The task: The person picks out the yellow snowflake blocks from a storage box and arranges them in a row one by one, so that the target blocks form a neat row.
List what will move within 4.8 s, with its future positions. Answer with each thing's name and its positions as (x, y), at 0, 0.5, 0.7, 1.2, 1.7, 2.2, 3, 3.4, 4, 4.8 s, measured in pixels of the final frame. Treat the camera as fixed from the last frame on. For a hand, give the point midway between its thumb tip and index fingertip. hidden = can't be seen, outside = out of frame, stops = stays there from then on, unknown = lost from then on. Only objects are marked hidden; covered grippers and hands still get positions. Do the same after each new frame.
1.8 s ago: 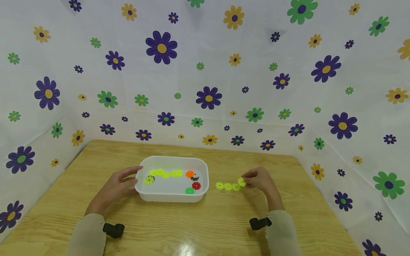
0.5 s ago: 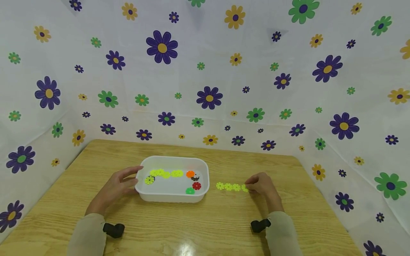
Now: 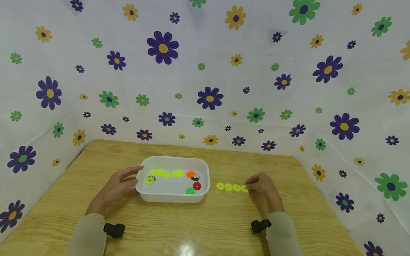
yellow snowflake block: (180, 174) (180, 174) (180, 174) (180, 174) (180, 174) (179, 174) (180, 181) (182, 180) (193, 176) (207, 175)
right hand: (246, 184) (238, 175) (227, 171) (199, 167) (184, 169) (181, 174) (180, 175) (184, 174) (194, 170) (209, 170)

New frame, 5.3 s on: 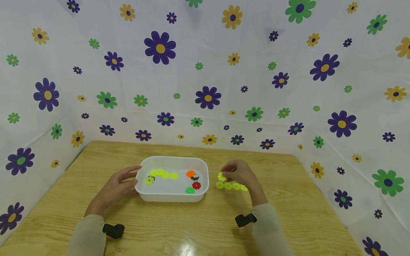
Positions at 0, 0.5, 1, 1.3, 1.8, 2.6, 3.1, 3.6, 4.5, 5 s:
yellow snowflake block: (222, 176) (235, 180) (244, 181) (246, 182) (248, 183) (253, 187) stops
right hand: (223, 171) (236, 175) (245, 176) (247, 177) (250, 178) (254, 182) (254, 184) (255, 182) (248, 176) (235, 173)

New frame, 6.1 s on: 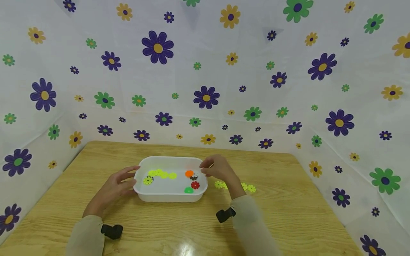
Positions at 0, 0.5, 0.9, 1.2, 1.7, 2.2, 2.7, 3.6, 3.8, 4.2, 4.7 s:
yellow snowflake block: (172, 176) (172, 176) (172, 176) (172, 176) (172, 175) (172, 181) (172, 184) (174, 183) (176, 182) (181, 180) (192, 178)
right hand: (202, 168) (189, 170) (180, 172) (176, 174) (172, 175) (174, 179) (173, 180) (176, 178) (177, 178) (183, 176) (192, 174)

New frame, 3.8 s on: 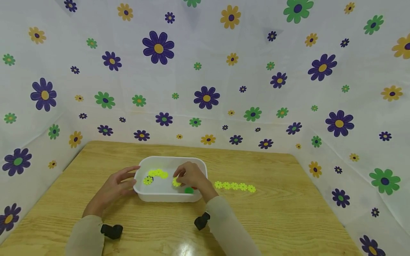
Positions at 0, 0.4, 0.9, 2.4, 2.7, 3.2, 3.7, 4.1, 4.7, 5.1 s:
yellow snowflake block: (176, 182) (181, 180) (192, 178) (217, 177) (223, 175) (233, 175) (246, 177) (252, 180) (259, 184) (260, 187)
right hand: (178, 178) (183, 176) (192, 175) (219, 172) (224, 171) (234, 171) (246, 173) (252, 175) (260, 179) (261, 182)

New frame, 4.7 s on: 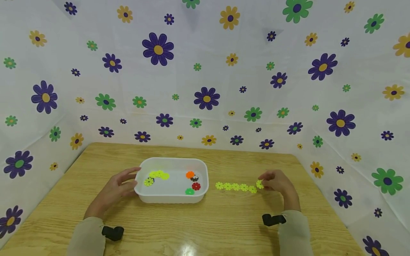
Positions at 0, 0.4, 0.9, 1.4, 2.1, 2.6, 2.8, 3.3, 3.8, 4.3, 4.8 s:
right hand: (261, 180) (262, 183) (261, 183) (262, 183) (251, 176) (235, 171) (229, 169) (210, 169) (195, 171) (179, 175) (165, 178)

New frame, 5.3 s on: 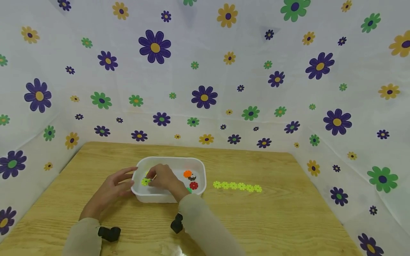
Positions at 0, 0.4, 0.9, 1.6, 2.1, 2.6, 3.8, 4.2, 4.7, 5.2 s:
yellow snowflake block: (145, 182) (145, 181) (146, 186) (153, 185) (162, 181) (170, 178) (203, 178) (213, 180) (227, 182) (242, 184)
right hand: (151, 180) (147, 179) (149, 183) (155, 180) (165, 176) (172, 174) (204, 174) (214, 175) (228, 178) (242, 180)

